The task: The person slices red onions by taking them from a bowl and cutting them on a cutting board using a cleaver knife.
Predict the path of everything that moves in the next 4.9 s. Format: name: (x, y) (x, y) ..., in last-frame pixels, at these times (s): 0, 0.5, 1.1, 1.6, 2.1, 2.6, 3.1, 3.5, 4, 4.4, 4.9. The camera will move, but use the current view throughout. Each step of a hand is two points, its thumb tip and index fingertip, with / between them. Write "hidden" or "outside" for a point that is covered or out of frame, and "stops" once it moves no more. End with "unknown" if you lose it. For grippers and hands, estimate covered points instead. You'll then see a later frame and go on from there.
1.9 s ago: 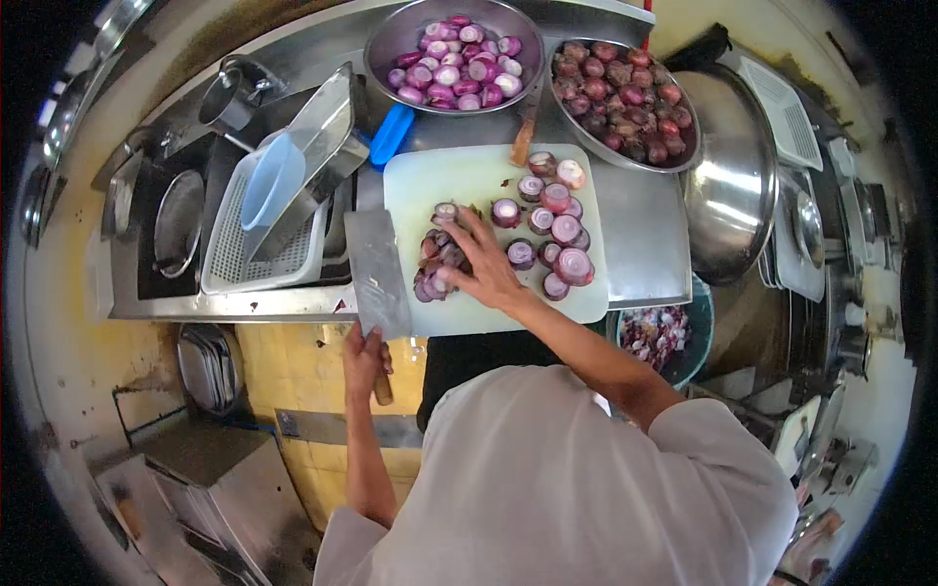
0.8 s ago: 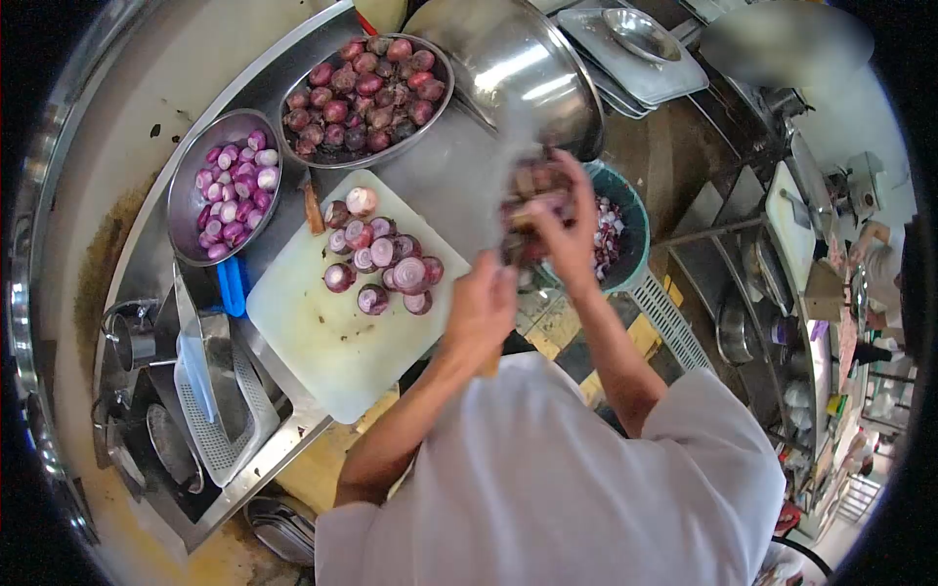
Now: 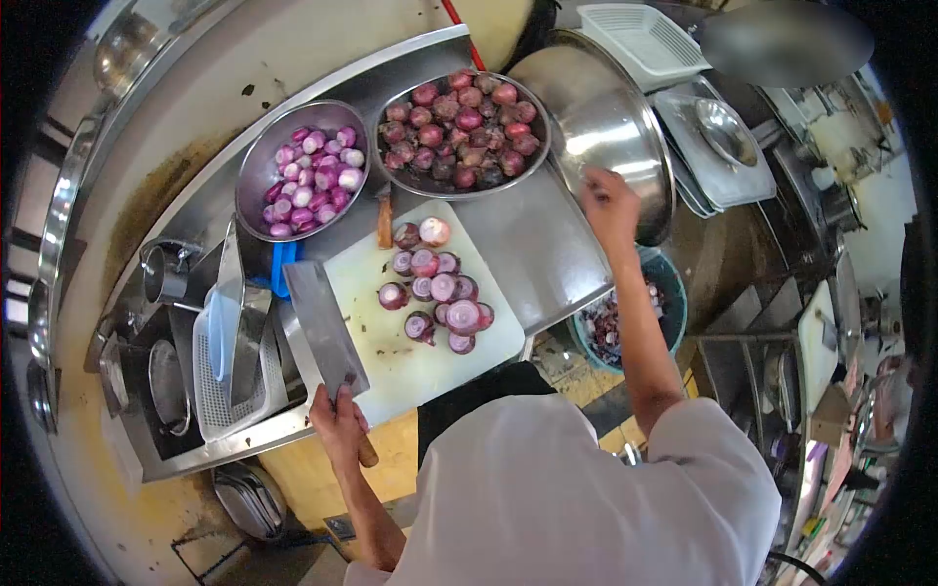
cleaver: (325, 334) (338, 372) (325, 369) (341, 338) (333, 353) (339, 372) (342, 345) stops
small wooden-handled knife: (384, 209) (384, 209) (384, 209) (384, 209) (384, 209) (384, 209) (384, 209) (384, 209) (379, 185) (382, 224) (299, 176)
red onion: hidden hidden (373, 344) (375, 346) (373, 337) (372, 337) (374, 326) (376, 274) stops
left hand: (345, 386)/(348, 390) (360, 421)/(363, 430) (343, 427)/(341, 429) (362, 394)/(358, 392) (350, 405)/(348, 408) (355, 436)/(353, 438) (355, 392)/(354, 394) stops
right hand: (582, 189)/(585, 171) (490, 149)/(482, 130) (373, 354)/(353, 342) (382, 358)/(358, 347) (371, 351)/(357, 334) (375, 347)/(357, 337) (370, 342)/(363, 319) (379, 257)/(371, 243) (369, 232)/(378, 203) (380, 249)/(398, 231) (295, 216)/(304, 187)

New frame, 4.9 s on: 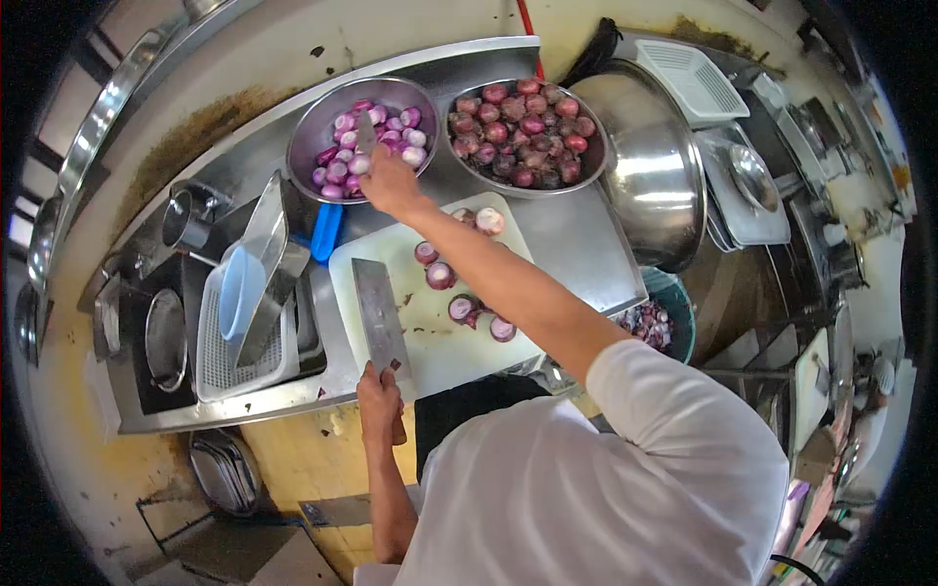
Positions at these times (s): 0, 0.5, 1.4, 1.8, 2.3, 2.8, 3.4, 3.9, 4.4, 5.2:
cleaver: (381, 319) (378, 321) (381, 318) (379, 321) (380, 311) (372, 332) (366, 326) (385, 306) (372, 330) (380, 295)
small wooden-handled knife: (365, 142) (369, 162) stops
left hand: (389, 370)/(387, 369) (389, 372)/(388, 372) (391, 370)/(387, 367) (389, 373)/(389, 367) (386, 363)/(385, 361) (384, 388)/(382, 389) (372, 393)/(368, 392) (399, 374)/(392, 367) (380, 388)/(374, 383) (391, 358)/(386, 350)
right hand: (362, 176)/(376, 151) (500, 141)/(494, 120) (529, 158)/(527, 148) (661, 270)/(658, 256) (540, 156)/(540, 144) (496, 125)/(496, 117) (416, 333)/(401, 310) (416, 333)/(398, 310) (408, 333)/(395, 308) (415, 342)/(402, 320)

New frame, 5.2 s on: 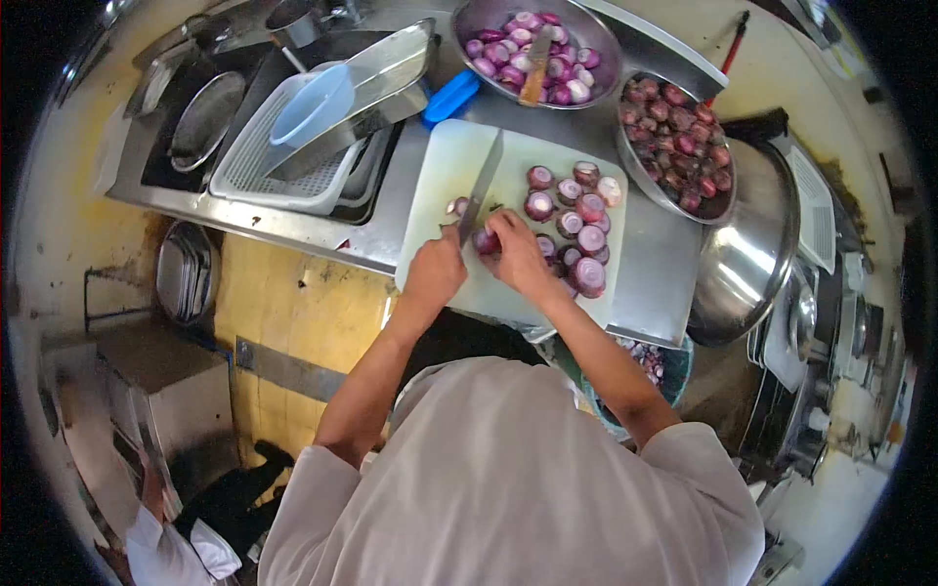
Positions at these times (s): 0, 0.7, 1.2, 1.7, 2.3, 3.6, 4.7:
cleaver: (481, 188) (472, 195) (465, 199) (452, 193) (475, 212) (472, 224) (483, 194)
red onion: (485, 242) (559, 222) stops
red onion: hidden hidden hidden (486, 229) (485, 231) (486, 232) (493, 103)
left hand: (452, 253)/(451, 243) (446, 258)/(441, 253) (442, 257)/(437, 251) (427, 257)/(422, 254) (443, 292)/(440, 286) (437, 297)/(436, 292) (457, 257)/(453, 247)
right hand: (485, 252)/(488, 224) (633, 124)/(638, 112) (651, 116)/(651, 106) (486, 242)/(486, 214) (490, 245)/(486, 215) (485, 245)/(487, 221) (670, 171)/(679, 152)

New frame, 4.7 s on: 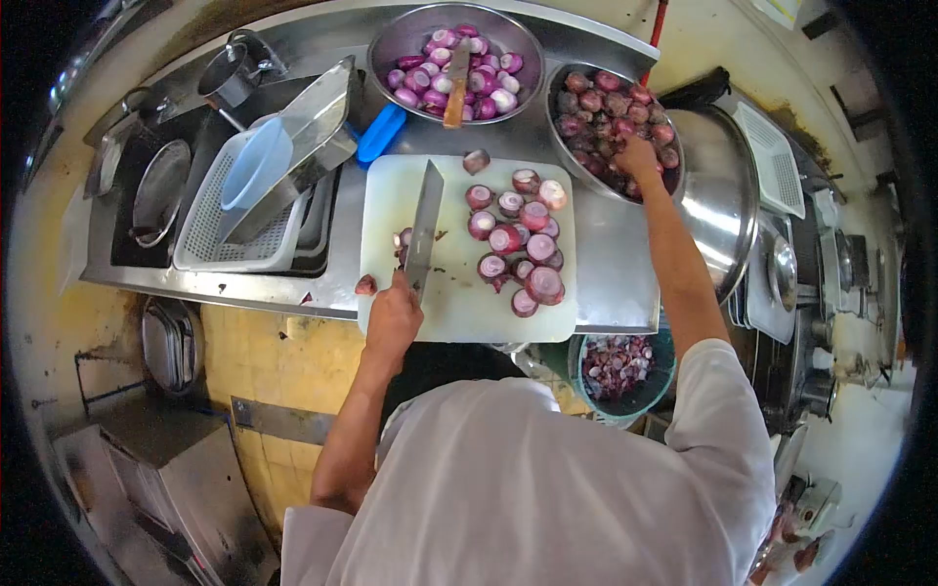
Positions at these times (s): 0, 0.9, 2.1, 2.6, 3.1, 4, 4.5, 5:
cleaver: (424, 227) (404, 264) (408, 256) (412, 276) (421, 253) (424, 235) (427, 236) (420, 245)
red onion: hidden (437, 259) (441, 264) (438, 261) (436, 261) (448, 273) (496, 209) (496, 209)
left hand: (410, 294)/(404, 284) (379, 337)/(374, 335) (387, 334)/(381, 330) (387, 364)/(379, 355) (399, 333)/(394, 327) (412, 309)/(408, 300) (413, 310)/(407, 300) (408, 312)/(402, 308)
right hand: (614, 159)/(620, 137) (439, 272)/(431, 245) (446, 275)/(441, 252) (436, 277)/(436, 253) (442, 274)/(437, 255) (451, 291)/(455, 267) (534, 187)/(544, 172) (635, 177)/(642, 163)

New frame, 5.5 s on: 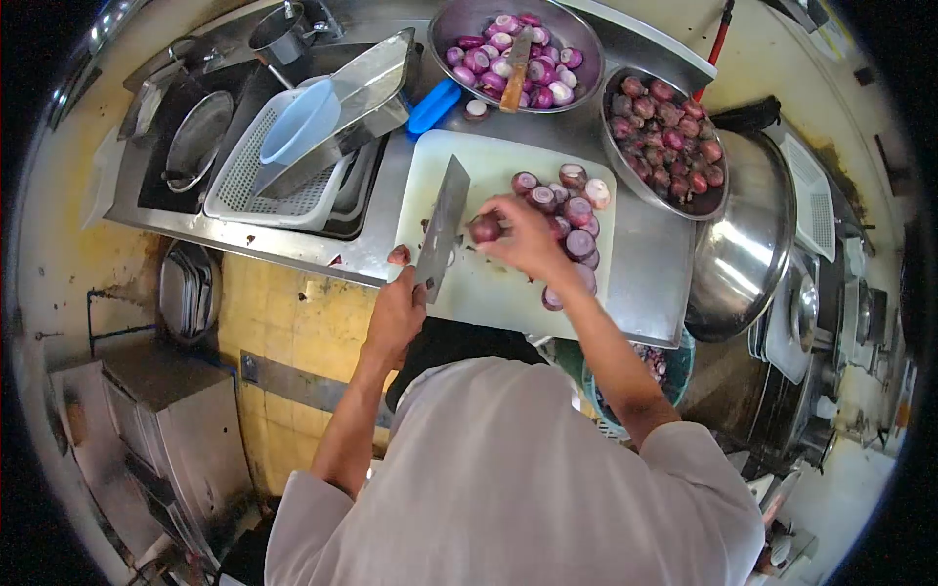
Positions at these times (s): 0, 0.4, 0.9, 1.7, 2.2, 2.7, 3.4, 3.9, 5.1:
cleaver: (441, 230) (444, 237) (469, 211) (452, 242) (472, 212) (469, 219) (467, 219) (454, 252) (450, 264)
red onion: (485, 229) (475, 245) (477, 251) (477, 250) (477, 259) (567, 224) stops
left hand: (421, 288)/(415, 285) (413, 313)/(407, 309) (443, 286)/(441, 279) (417, 314)/(411, 309) (442, 289)/(441, 280) (443, 285)/(438, 279) (443, 288)/(439, 279) (428, 308)/(421, 305) (413, 343)/(406, 337)
right hand: (485, 246)/(484, 212) (473, 260)/(474, 230) (476, 266)/(476, 238) (475, 265)/(478, 240) (475, 269)/(475, 245) (564, 237)/(579, 213) (687, 178)/(695, 171) (702, 175)/(703, 160) (477, 267)/(480, 238)

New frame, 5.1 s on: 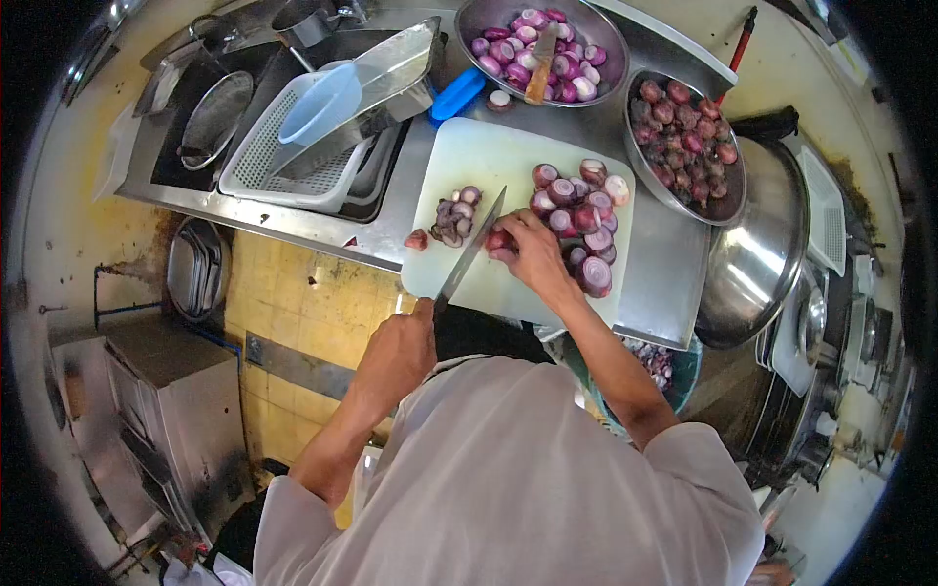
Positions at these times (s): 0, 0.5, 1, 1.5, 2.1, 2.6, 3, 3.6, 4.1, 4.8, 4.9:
cleaver: (471, 249) (492, 211) (497, 213) (469, 218) (473, 233) (490, 227) (490, 219) (493, 239) (487, 227) (466, 203) (466, 218)
red onion: (500, 242) (501, 246) (500, 245) (497, 241) (498, 246) (497, 250) (518, 281) (544, 279) (544, 279) hidden hidden
left hand: (429, 326)/(422, 320) (461, 280)/(458, 271) (464, 291)/(461, 282) (440, 278)/(434, 273) (432, 305)/(424, 305) (458, 303)/(454, 294) (462, 282)/(458, 276) (462, 295)/(455, 291) (459, 284)/(453, 280) (437, 273)/(431, 269) (431, 285)/(425, 280)
right hand: (496, 255)/(500, 226) (499, 260)/(502, 232) (499, 259)/(499, 233) (493, 261)/(497, 224) (493, 261)/(498, 234) (498, 264)/(498, 236) (515, 298)/(523, 273) (641, 228)/(649, 218) (679, 190)/(689, 176) (493, 266)/(497, 233) (494, 263)/(498, 233)

